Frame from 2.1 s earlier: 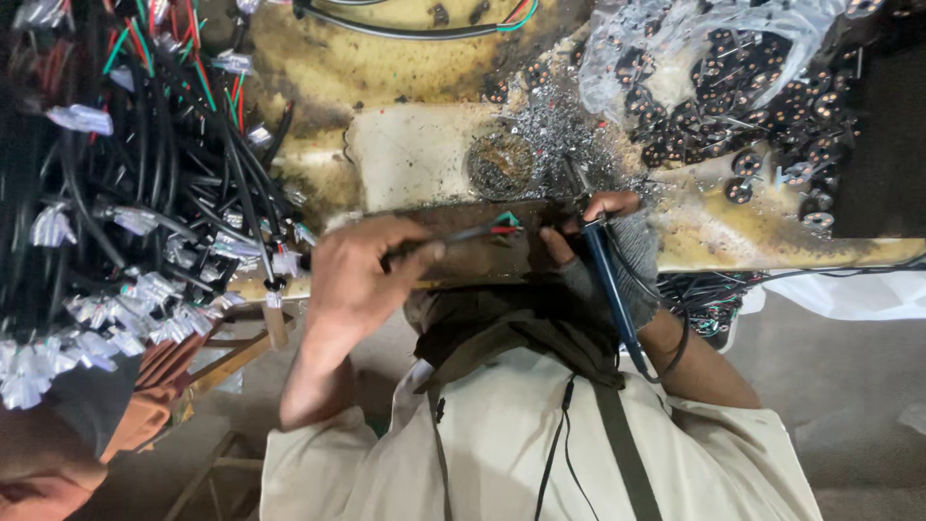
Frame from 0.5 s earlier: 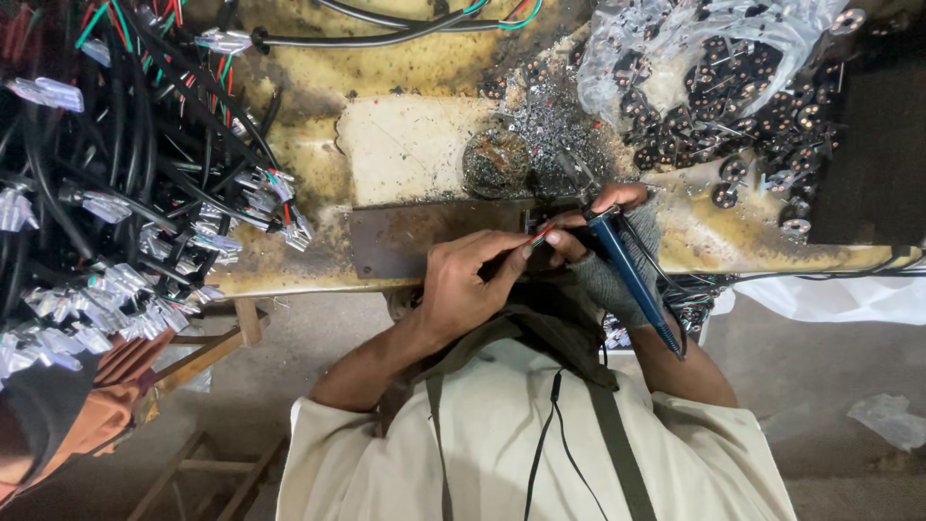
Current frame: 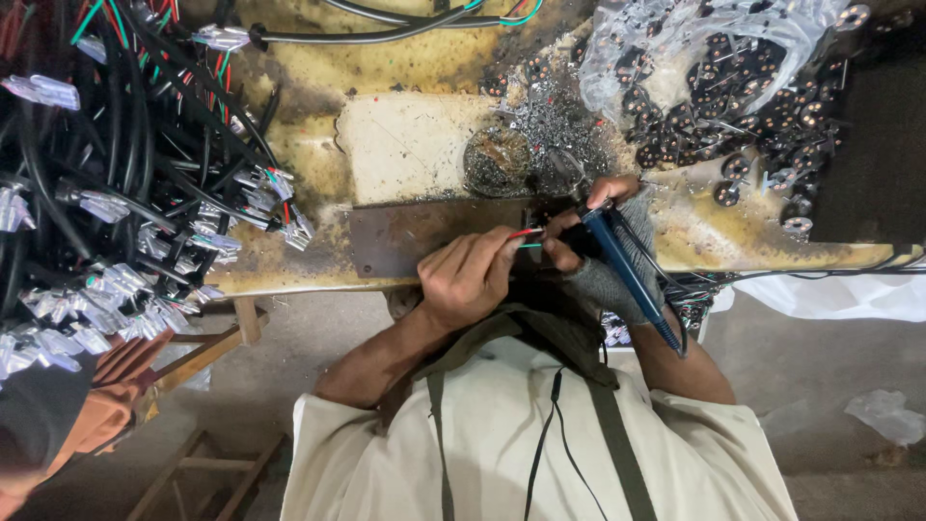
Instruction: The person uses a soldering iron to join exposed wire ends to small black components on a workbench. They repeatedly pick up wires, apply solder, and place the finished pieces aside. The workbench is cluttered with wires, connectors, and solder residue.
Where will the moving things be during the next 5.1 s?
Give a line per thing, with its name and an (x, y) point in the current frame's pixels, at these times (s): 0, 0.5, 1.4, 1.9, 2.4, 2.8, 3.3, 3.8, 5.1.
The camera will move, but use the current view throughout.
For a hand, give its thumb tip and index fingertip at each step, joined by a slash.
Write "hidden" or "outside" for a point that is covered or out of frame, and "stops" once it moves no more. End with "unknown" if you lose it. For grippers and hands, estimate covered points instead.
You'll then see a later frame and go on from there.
blue soldering iron: (615, 256) (603, 263) (587, 287) (608, 318) (599, 316) (598, 316) (628, 313) (634, 307) (609, 273)
right hand: (547, 246)/(594, 204) (543, 236)/(546, 234) (547, 263)/(581, 233) (580, 277)/(595, 284) (575, 282)/(591, 280) (586, 277)/(602, 274) (594, 282)/(607, 282) (597, 274)/(619, 265) (569, 250)/(602, 246)

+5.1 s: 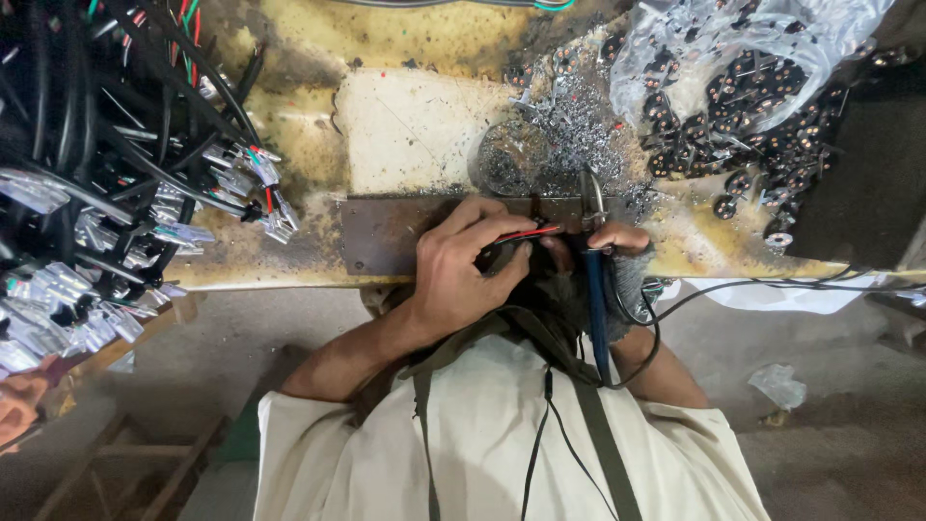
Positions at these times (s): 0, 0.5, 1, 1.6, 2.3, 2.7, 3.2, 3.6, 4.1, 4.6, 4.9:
blue soldering iron: (595, 272) (597, 271) (595, 274) (573, 274) (567, 278) (570, 281) (571, 320) (586, 315) (581, 317) (579, 318) (660, 258)
black cable with red and green wires: (488, 253) (479, 267) (450, 207) (462, 253) (461, 259) (477, 253) (483, 261) stops
left hand: (524, 243)/(523, 224) (521, 249)/(519, 238) (486, 175)/(471, 185) (500, 227)/(489, 233) (501, 252)/(493, 248) (504, 240)/(493, 240) stops
right hand: (556, 246)/(591, 245) (541, 235)/(585, 222) (535, 242)/(559, 233) (511, 253)/(547, 236) (519, 258)/(544, 243) (524, 257)/(560, 229) (548, 281)/(570, 282) (558, 272)/(575, 274) (557, 274)/(577, 271) (550, 277)/(573, 274) (595, 217)/(613, 198)

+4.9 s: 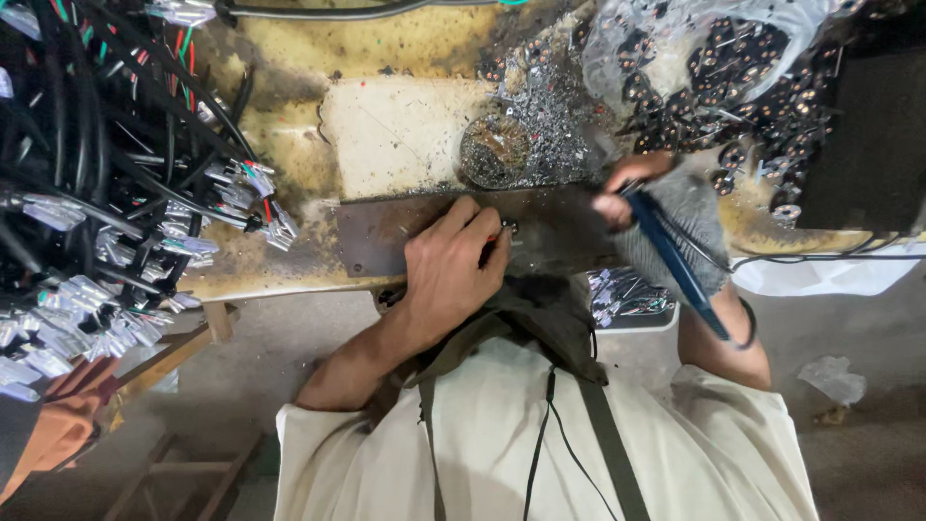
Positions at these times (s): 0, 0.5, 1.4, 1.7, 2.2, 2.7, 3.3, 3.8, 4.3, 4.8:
blue soldering iron: (658, 239) (625, 232) (643, 199) (579, 255) (577, 246) (560, 248) (620, 248) (613, 240) (608, 240) (603, 250)
black cable with red and green wires: (485, 255) (487, 250) (495, 247) (482, 249) (383, 218) outside stops
black cable with red and green wires: hidden hidden hidden hidden hidden (137, 90) (508, 263) (486, 232) (485, 243) (481, 250)
small round black component: (508, 229) (510, 225) (523, 224) (517, 226) (472, 213) hidden hidden hidden hidden hidden
small round black component: hidden hidden hidden (533, 220) (535, 210) (509, 217) (522, 210) stops
left hand: (506, 232)/(491, 237) (506, 230)/(491, 235) (518, 227)/(502, 230) (510, 231)/(494, 235) (441, 211)/(436, 189) (176, 151)/(159, 170) (500, 285)/(484, 285) (525, 223)/(526, 207) (521, 231)/(514, 222) (506, 227)/(504, 219)
right hand: (587, 203)/(605, 183) (629, 168)/(619, 169) (583, 198)/(626, 152) (524, 230)/(565, 204) (520, 214)/(557, 193) (510, 221)/(548, 204) (568, 208)/(614, 187) (546, 208)/(597, 187) (536, 217)/(585, 184) (536, 217)/(589, 196)

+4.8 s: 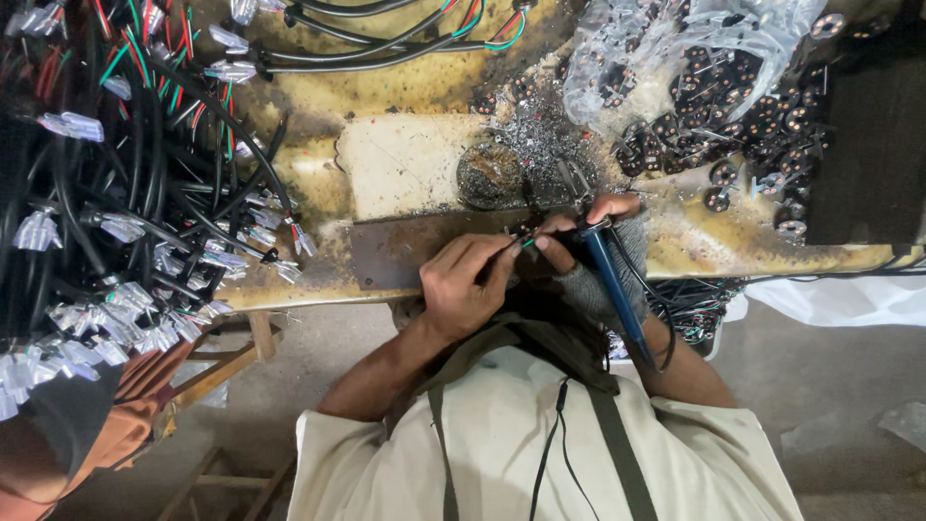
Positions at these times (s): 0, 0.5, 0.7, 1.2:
left hand: (509, 248)/(505, 239) (521, 256)/(518, 239) (521, 253)/(518, 239) (496, 228)/(489, 225)

